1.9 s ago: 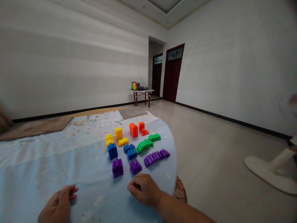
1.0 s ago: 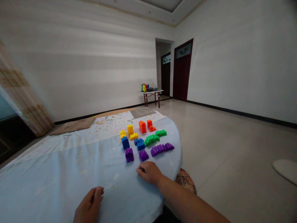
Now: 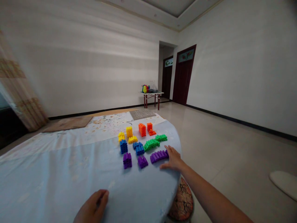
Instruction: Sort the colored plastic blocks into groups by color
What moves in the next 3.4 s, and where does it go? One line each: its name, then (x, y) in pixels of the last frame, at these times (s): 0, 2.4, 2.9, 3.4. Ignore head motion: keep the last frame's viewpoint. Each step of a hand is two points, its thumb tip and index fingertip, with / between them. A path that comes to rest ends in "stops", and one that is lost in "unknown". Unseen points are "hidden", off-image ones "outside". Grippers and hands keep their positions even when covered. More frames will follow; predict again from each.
pile of colored plastic blocks: (142, 145) (121, 147) (121, 153) (110, 155)
right hand: (161, 167)/(165, 146) (122, 131)/(121, 133) (143, 132)/(146, 133) (102, 148)/(107, 142)

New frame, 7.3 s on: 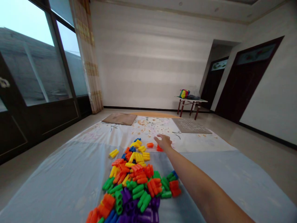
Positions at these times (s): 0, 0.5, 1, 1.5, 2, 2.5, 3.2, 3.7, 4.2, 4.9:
pile of colored plastic blocks: (137, 183) (131, 189) (121, 213) (126, 205) (125, 207) (141, 186) (130, 186) (133, 191) (132, 198) (126, 211)
right hand: (154, 137)/(156, 137) (129, 163)/(134, 162) outside/(126, 201) (156, 175)/(157, 167) (168, 174)/(164, 170) (180, 195)/(176, 178) (180, 193)/(176, 179) stops

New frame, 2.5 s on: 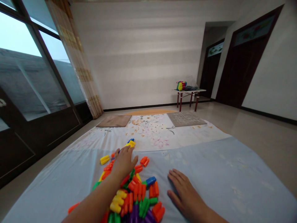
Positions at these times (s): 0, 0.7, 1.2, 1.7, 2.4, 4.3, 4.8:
pile of colored plastic blocks: (128, 189) (121, 189) (120, 195) (117, 203) (110, 214) (106, 202) (107, 207)
left hand: (136, 155)/(134, 148) (119, 161)/(121, 157) (157, 173)/(153, 158) (146, 173)/(142, 163) (122, 182)/(120, 170) (121, 175)/(119, 171) outside/(90, 213)

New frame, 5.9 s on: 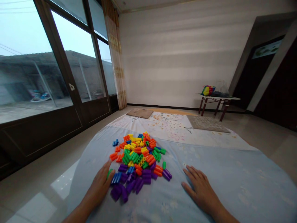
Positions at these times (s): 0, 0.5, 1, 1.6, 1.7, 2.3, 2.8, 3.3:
left hand: (113, 171)/(111, 161) (126, 140)/(123, 136) (143, 139)/(141, 134) (159, 175)/(162, 165) (165, 182)/(166, 168) (188, 221)/(188, 199) outside/(188, 206) unknown
right hand: (184, 185)/(183, 170) (183, 184)/(183, 170) (183, 183)/(182, 169) (184, 183)/(184, 169) (184, 183)/(184, 169) (204, 199)/(202, 182) (207, 201)/(205, 186) (206, 201)/(205, 186)

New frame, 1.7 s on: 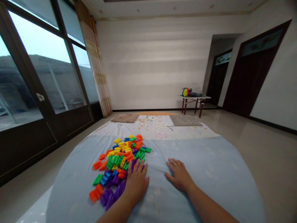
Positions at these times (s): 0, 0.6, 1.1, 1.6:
left hand: (149, 177)/(149, 165) (168, 203)/(168, 186) (168, 208)/(168, 191) unknown
right hand: (166, 174)/(166, 163) (181, 183)/(180, 170) (183, 184)/(183, 172) (183, 184)/(183, 173)

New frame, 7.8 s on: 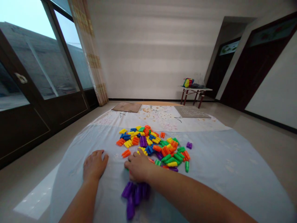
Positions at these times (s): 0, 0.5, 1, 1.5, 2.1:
left hand: (106, 154)/(103, 151) (106, 154)/(103, 151) (106, 153)/(103, 151) (131, 126)/(126, 127) (151, 129)/(149, 130)
right hand: (129, 175)/(127, 166) (125, 213)/(126, 195) (173, 151)/(173, 143) stops

